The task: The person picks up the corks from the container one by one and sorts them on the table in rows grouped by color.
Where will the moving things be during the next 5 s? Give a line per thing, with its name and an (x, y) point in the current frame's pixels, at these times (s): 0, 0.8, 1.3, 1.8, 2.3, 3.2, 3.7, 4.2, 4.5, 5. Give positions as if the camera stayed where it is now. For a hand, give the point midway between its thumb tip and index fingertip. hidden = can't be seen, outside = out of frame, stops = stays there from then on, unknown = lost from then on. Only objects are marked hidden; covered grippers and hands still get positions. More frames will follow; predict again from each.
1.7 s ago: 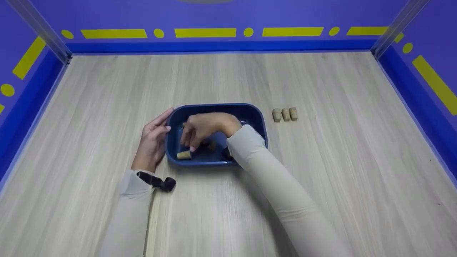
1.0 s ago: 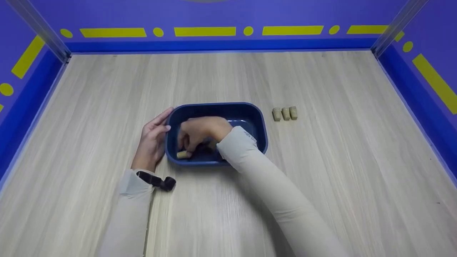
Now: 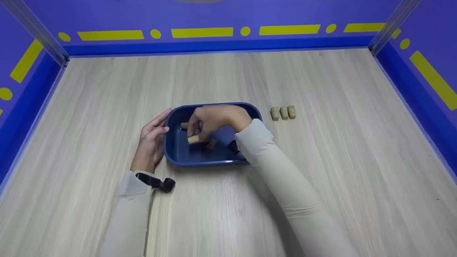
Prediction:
light beige cork: (194, 139) (224, 116) (249, 107) (272, 103) (288, 106) (302, 108) stops
right hand: (198, 142) (227, 120) (250, 114) (272, 108) (287, 112) (304, 112) (303, 115) (303, 114) (302, 114) (300, 103)

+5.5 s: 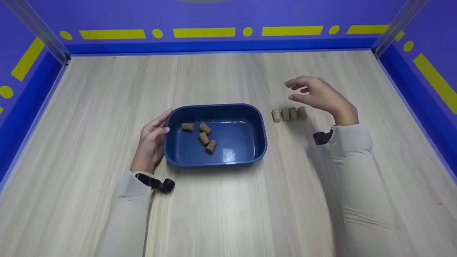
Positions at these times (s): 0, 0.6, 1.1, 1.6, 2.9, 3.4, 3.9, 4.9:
dark brown cork: (205, 128) (205, 128) (205, 128) (205, 128) (205, 128) (204, 129) (207, 128) (231, 108)
right hand: (290, 95) (268, 93) (239, 103) (219, 117) (208, 132) (207, 136) (210, 132) (235, 112)

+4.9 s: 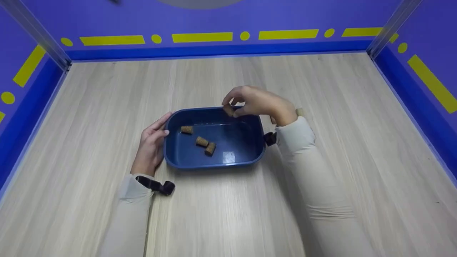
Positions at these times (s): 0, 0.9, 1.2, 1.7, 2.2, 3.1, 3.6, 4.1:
dark brown cork: (229, 111) (266, 103) (273, 108) (276, 121) (278, 131) stops
right hand: (233, 114) (270, 107) (277, 112) (282, 124) (282, 135) (282, 133) (278, 120) (262, 112)

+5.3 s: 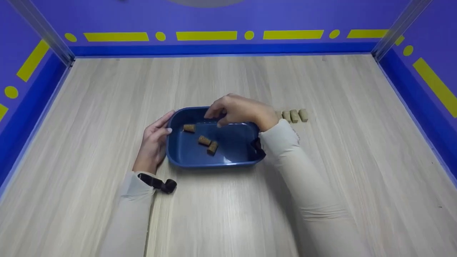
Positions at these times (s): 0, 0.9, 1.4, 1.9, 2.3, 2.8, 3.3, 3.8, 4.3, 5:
dark brown cork: (204, 141) (204, 141) (204, 140) (204, 139) (205, 136) (210, 125) (234, 114) (260, 112) (279, 119) (291, 124)
right hand: (216, 125) (206, 141) (207, 143) (207, 142) (207, 140) (214, 130) (237, 120) (262, 117) (283, 122) (294, 127)

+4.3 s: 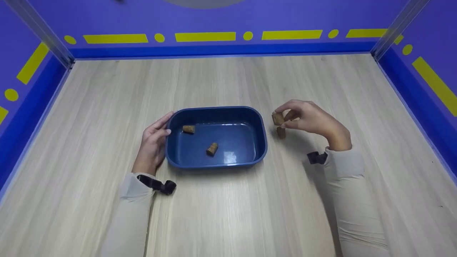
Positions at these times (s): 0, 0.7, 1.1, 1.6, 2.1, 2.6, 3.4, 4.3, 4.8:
dark brown cork: (278, 119) (290, 124) (291, 128) stops
right hand: (282, 122) (293, 128) (294, 132) (292, 136) (293, 132) (291, 122) (269, 113) (220, 116) (201, 125)

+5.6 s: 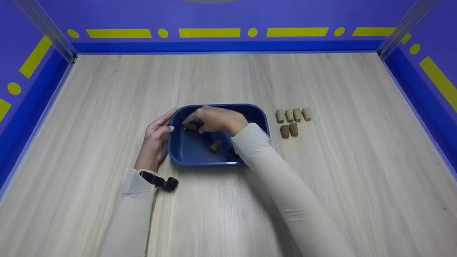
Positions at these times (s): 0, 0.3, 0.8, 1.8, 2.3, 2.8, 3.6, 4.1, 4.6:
dark brown cork: (191, 126) (194, 128) (202, 134) (211, 126) (228, 118) (260, 114) (294, 120) (302, 127) (303, 129)
right hand: (194, 131) (199, 132) (204, 137) (215, 130) (231, 122) (261, 118) (296, 124) (305, 128) (306, 131)

